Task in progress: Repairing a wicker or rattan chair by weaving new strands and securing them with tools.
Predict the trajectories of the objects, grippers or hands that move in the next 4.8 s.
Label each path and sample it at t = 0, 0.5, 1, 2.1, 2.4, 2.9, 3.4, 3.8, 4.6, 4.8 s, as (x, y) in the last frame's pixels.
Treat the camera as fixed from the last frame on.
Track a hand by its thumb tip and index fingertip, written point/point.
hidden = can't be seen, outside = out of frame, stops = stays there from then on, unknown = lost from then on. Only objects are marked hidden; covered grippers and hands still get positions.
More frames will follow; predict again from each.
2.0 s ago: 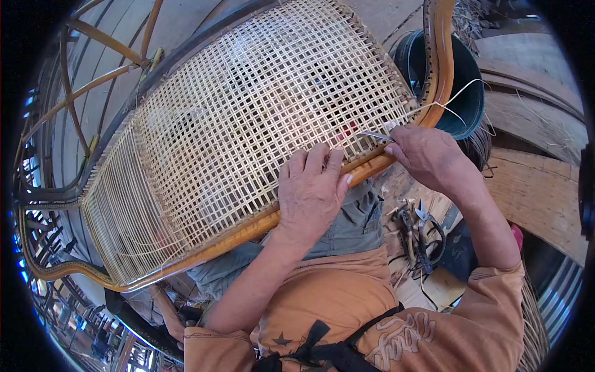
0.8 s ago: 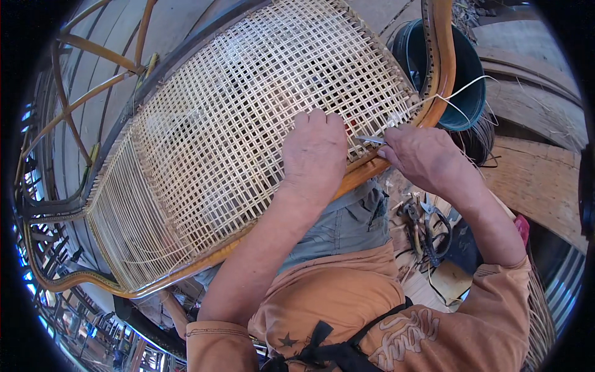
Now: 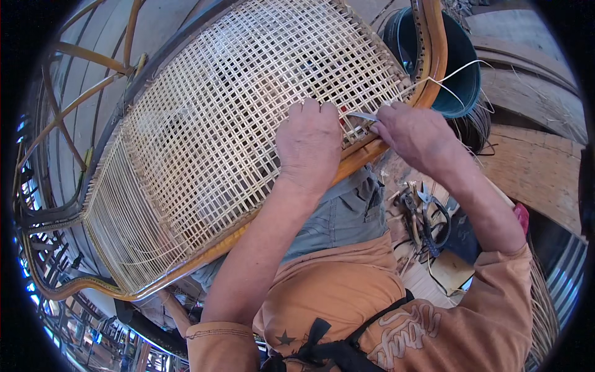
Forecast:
small knife with black handle: (374, 118) (384, 123) (391, 120) (356, 130) (346, 132) (367, 120) (345, 129) (313, 148) (293, 158) (277, 170)
long thin rattan strand: (184, 242) (184, 242) (184, 242) (188, 240) (185, 238) (189, 232) (190, 226) stops
left hand: (330, 126)/(328, 123) (348, 117)/(343, 115) (349, 129)/(344, 126) (182, 230)/(174, 229) (178, 233)/(175, 237) (183, 230)/(180, 240) (183, 226)/(181, 236) stops
right hand: (379, 131)/(390, 127) (392, 137)/(404, 137) (395, 129)/(406, 130) (358, 131)/(368, 131) (350, 136)/(354, 132) (354, 136)/(357, 136) (346, 134)/(351, 132) (317, 149)/(321, 151) (296, 160)/(301, 162) (283, 171)/(287, 173)

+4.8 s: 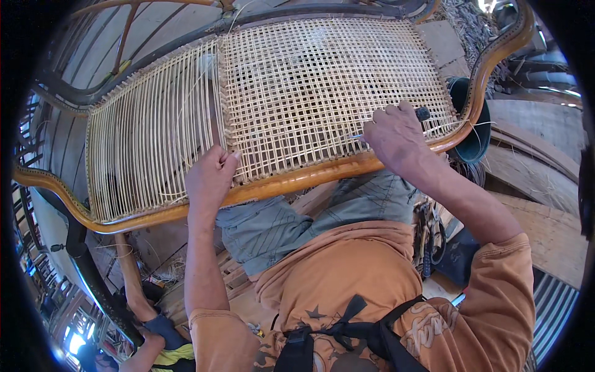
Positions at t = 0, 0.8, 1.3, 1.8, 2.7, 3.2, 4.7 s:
small knife with black handle: (367, 135) (350, 132) (351, 133) (444, 156) (427, 125) (411, 142) (402, 155)
long thin rattan strand: (238, 158) (243, 156) (244, 154) (228, 168) stops
left hand: (236, 154)/(223, 166) (239, 154)/(225, 164) (239, 153)/(227, 162) (344, 137)/(341, 128) (370, 128)/(371, 126) (388, 128)/(389, 127) (382, 181)/(380, 145)
right hand: (373, 137)/(374, 140) (356, 135)/(358, 137) (344, 140)/(345, 141) (442, 125)/(432, 132) (421, 137)/(419, 127) (420, 148)/(414, 139) (403, 172)/(397, 147)

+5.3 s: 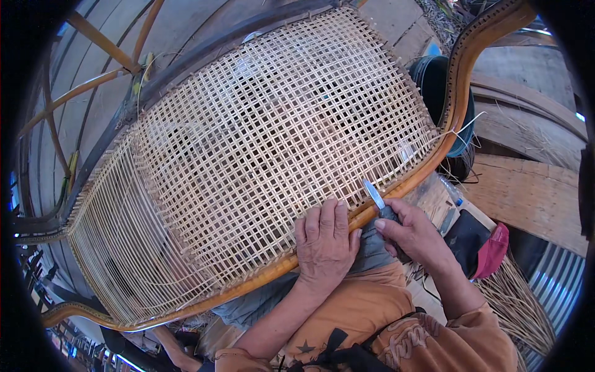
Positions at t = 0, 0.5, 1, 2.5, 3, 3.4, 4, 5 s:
small knife with black handle: (385, 210) (349, 238) (344, 247) (283, 271) (275, 266) (268, 273) (258, 272) (248, 278)
long thin rattan strand: (203, 270) (203, 270) (203, 270) (203, 270) (203, 270) (207, 266) (213, 262) (210, 260)
left hand: (353, 233)/(341, 203) (320, 252)/(301, 224) (303, 257)/(286, 232) (264, 280)/(238, 259) (257, 275)/(233, 255) (204, 273)/(194, 271) (210, 266)/(202, 273) (205, 262)/(201, 271)
right hand: (376, 224)/(372, 209) (345, 254)/(339, 242) (339, 259)/(332, 249) (276, 281)/(279, 277) (269, 275)/(269, 271) (260, 281)/(267, 280) (252, 280)/(258, 277) (241, 285)/(247, 281)

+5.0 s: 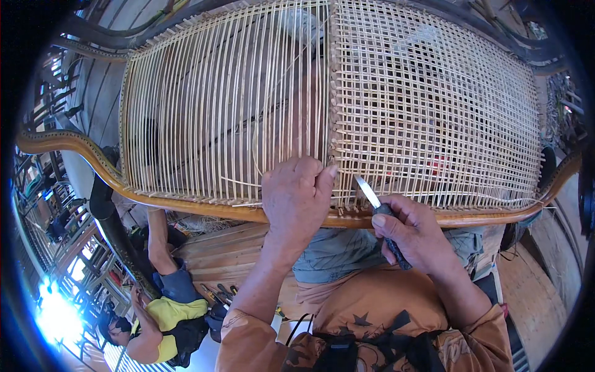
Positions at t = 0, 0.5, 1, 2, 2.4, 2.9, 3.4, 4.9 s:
small knife with black handle: (383, 212) (402, 226) (391, 224) (421, 231) (429, 225) (438, 219) (449, 228) (480, 207)
left hand: (329, 169)/(317, 176) (325, 168)/(313, 178) (329, 168)/(316, 174) (369, 173)/(358, 167) (395, 177)/(399, 169) (393, 180)/(397, 177) (421, 181)/(425, 177) (445, 214)/(451, 192)
right hand: (376, 215)/(371, 215) (396, 230)/(390, 233) (389, 220)/(379, 226) (421, 235)/(408, 223) (433, 219)/(421, 219) (440, 215)/(427, 216) (454, 219)/(444, 220) (481, 222)/(485, 204)

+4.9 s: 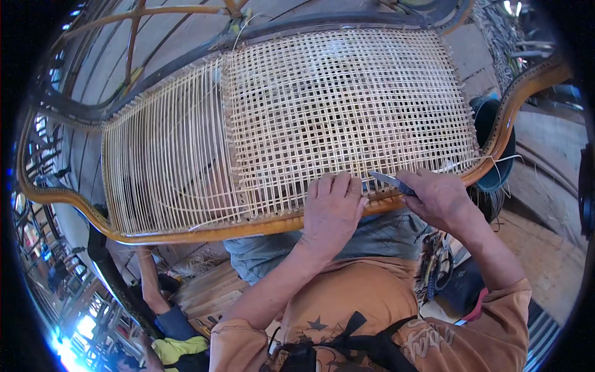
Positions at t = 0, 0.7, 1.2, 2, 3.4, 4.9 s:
small knife with black handle: (402, 187) (408, 176) (420, 176) (413, 223) (402, 178) (396, 141)
small hammer with wrapped grip: (431, 270) (431, 270) (431, 270) (431, 270) (436, 250) (439, 208)
left hand: (364, 204)/(358, 182) (371, 198)/(365, 176) (380, 196)/(378, 179) (412, 259)/(432, 250) (397, 141)/(399, 145) (412, 121)/(414, 149)
right hand: (408, 201)/(407, 182) (409, 183)/(414, 177) (419, 184)/(426, 181) (407, 270)/(406, 241) (427, 252)/(431, 247) (443, 217)/(440, 203)

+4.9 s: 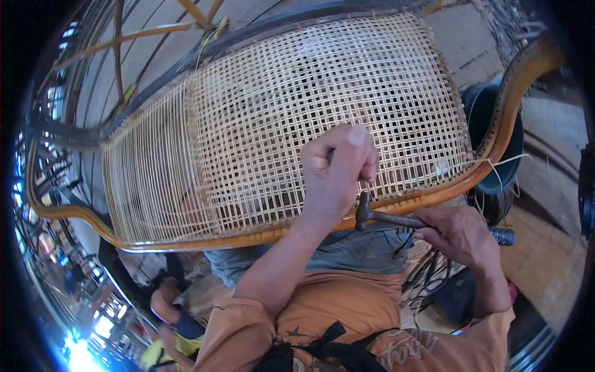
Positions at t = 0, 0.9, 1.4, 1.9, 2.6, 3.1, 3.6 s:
small knife with black handle: (337, 158) (344, 150) (341, 178) (327, 178) (201, 219) (201, 209) (198, 208)
small hammer with wrapped grip: (418, 222) (427, 212) (409, 222) (398, 228) (333, 246) (305, 235) (287, 241)
left hand: (354, 131)/(364, 164) (359, 119)/(368, 161) (331, 128)/(342, 164) (315, 132)/(328, 166) (161, 202)/(188, 209) (170, 181)/(198, 198) (172, 181)/(197, 199)
right hand: (420, 235)/(420, 216) (423, 226)/(428, 212) (402, 233)/(408, 224) (390, 236)/(396, 222) (331, 250)/(351, 240) (304, 239)/(327, 231) (288, 248)/(310, 239)

